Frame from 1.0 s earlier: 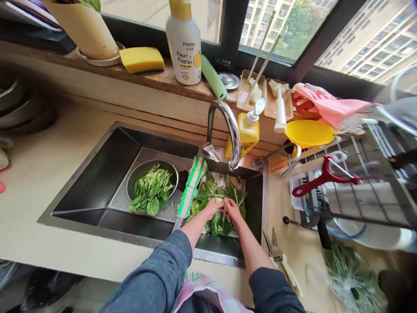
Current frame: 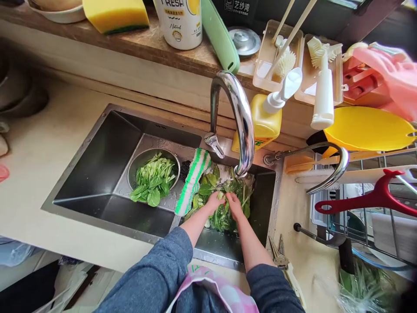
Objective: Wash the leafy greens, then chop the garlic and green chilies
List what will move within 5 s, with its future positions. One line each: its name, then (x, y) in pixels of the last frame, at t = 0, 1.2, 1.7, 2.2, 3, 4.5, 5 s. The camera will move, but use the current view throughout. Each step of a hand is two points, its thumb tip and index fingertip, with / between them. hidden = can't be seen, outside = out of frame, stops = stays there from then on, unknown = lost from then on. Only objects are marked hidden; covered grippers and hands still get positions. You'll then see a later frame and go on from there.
kitchen scissors with cream handles: (283, 265) (283, 265) (283, 265) (283, 265) (283, 265) (238, 243) (236, 245)
bunch of leafy greens: (222, 203) (223, 212) (222, 210) (221, 208) (148, 180) hidden hidden

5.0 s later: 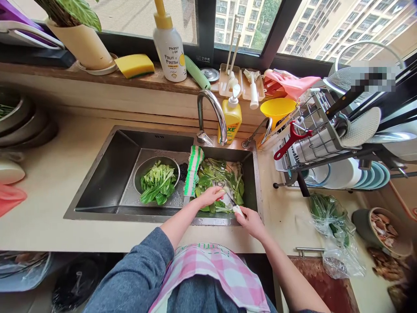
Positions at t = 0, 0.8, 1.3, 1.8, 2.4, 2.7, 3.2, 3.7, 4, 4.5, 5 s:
kitchen scissors with cream handles: (235, 206) (269, 210) stops
bunch of leafy greens: (218, 198) (223, 196) (212, 191) (221, 189) (220, 192) (219, 192) (217, 187) (214, 182) (213, 179) (217, 175) (217, 182)
left hand: (227, 193)/(223, 198) (226, 187)/(231, 186) (213, 175)/(212, 177) (224, 187)/(222, 186) (223, 185)/(221, 188) (220, 185)/(220, 188) unknown
right hand: (236, 213)/(236, 218) (224, 190)/(224, 191) (246, 187)/(248, 190) (222, 186)/(222, 184) (220, 183)/(219, 186) (219, 184)/(217, 185) unknown

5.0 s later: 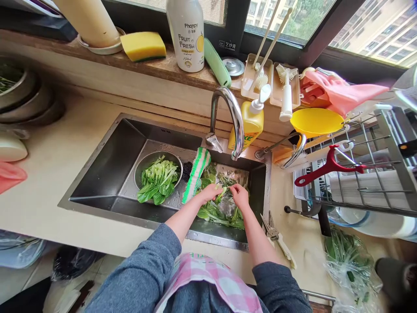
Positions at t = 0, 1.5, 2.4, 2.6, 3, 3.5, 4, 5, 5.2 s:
kitchen scissors with cream handles: (274, 237) (274, 237) (245, 236) (256, 236) (278, 238) stops
bunch of leafy greens: (221, 193) (216, 204) (221, 209) (217, 205) (217, 197) (220, 194) (221, 194) hidden hidden
left hand: (226, 190)/(223, 193) (224, 200)/(221, 201) (229, 208)/(228, 210) (226, 198)/(225, 198) (225, 194)/(223, 196) (223, 193)/(221, 193) (225, 189)/(224, 191) unknown
right hand: (230, 187)/(230, 190) (244, 270)/(266, 252) (249, 256)/(248, 243) unknown

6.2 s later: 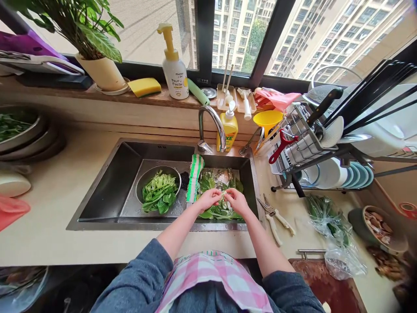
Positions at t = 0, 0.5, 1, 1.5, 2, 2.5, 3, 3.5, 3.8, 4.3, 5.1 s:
kitchen scissors with cream handles: (272, 214) (272, 214) (269, 215) (237, 220) (243, 220) (275, 224) stops
bunch of leafy greens: (222, 197) (222, 200) (220, 201) (220, 203) (222, 204) (216, 203) (213, 189) (223, 198) (230, 203) (164, 182) hidden
left hand: (226, 197)/(223, 197) (222, 201)/(219, 202) (227, 197)/(223, 199) (224, 202)/(223, 204) (229, 202)/(228, 203) (222, 194)/(222, 195) (218, 189)/(219, 190) unknown
right hand: (225, 195)/(225, 195) (231, 199)/(230, 195) (268, 224)/(275, 218) (241, 227)/(236, 226) (245, 227)/(244, 225) (272, 232)/(285, 225) (274, 233)/(278, 226) (249, 203)/(246, 202) (233, 207)/(229, 198) (208, 204)/(207, 202) (227, 201)/(226, 194)

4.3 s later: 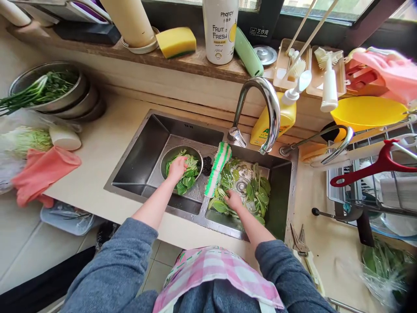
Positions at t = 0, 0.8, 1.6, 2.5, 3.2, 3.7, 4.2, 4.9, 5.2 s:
kitchen scissors with cream handles: (303, 252) (303, 252) (298, 248) (264, 231) (306, 243) stops
bunch of leafy greens: hidden (242, 199) (234, 200) (240, 214) (244, 201) (238, 198) (239, 201) (220, 183) (183, 165)
left hand: (185, 159)/(188, 159) (243, 188)/(244, 186) (241, 190)/(242, 190) (250, 210)/(249, 212) (246, 189)/(249, 194) (238, 189)/(238, 190) (241, 185)/(242, 186) (225, 158)/(225, 161) (185, 156)/(185, 158)
right hand: (225, 198)/(225, 195) (248, 207)/(249, 197) (294, 264)/(309, 257) (265, 245)/(261, 234) (248, 202)/(251, 197) (242, 190)/(238, 191) (239, 191)/(236, 186) (247, 214)/(244, 211) (252, 197)/(252, 192)

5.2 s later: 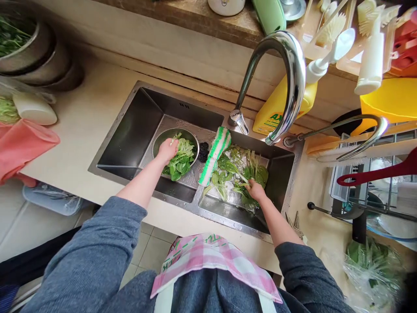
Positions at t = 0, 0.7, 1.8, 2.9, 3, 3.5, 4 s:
kitchen scissors with cream handles: (296, 231) (296, 231) (296, 231) (253, 220) (253, 219) (256, 222) (252, 221)
bunch of leafy greens: hidden (230, 194) (225, 185) (232, 199) (232, 199) (235, 200) (228, 213)
left hand: (178, 141)/(179, 143) (229, 199)/(232, 189) (238, 184)/(234, 181) (245, 203)/(242, 197) (246, 203)/(243, 197) (246, 205)/(243, 199) (247, 218)/(238, 211)
right hand: (248, 186)/(248, 182) (229, 201)/(231, 197) (247, 197)/(245, 194) (252, 239)/(253, 220) (252, 240)/(253, 219) (257, 242)/(255, 221) (252, 243)/(253, 220)

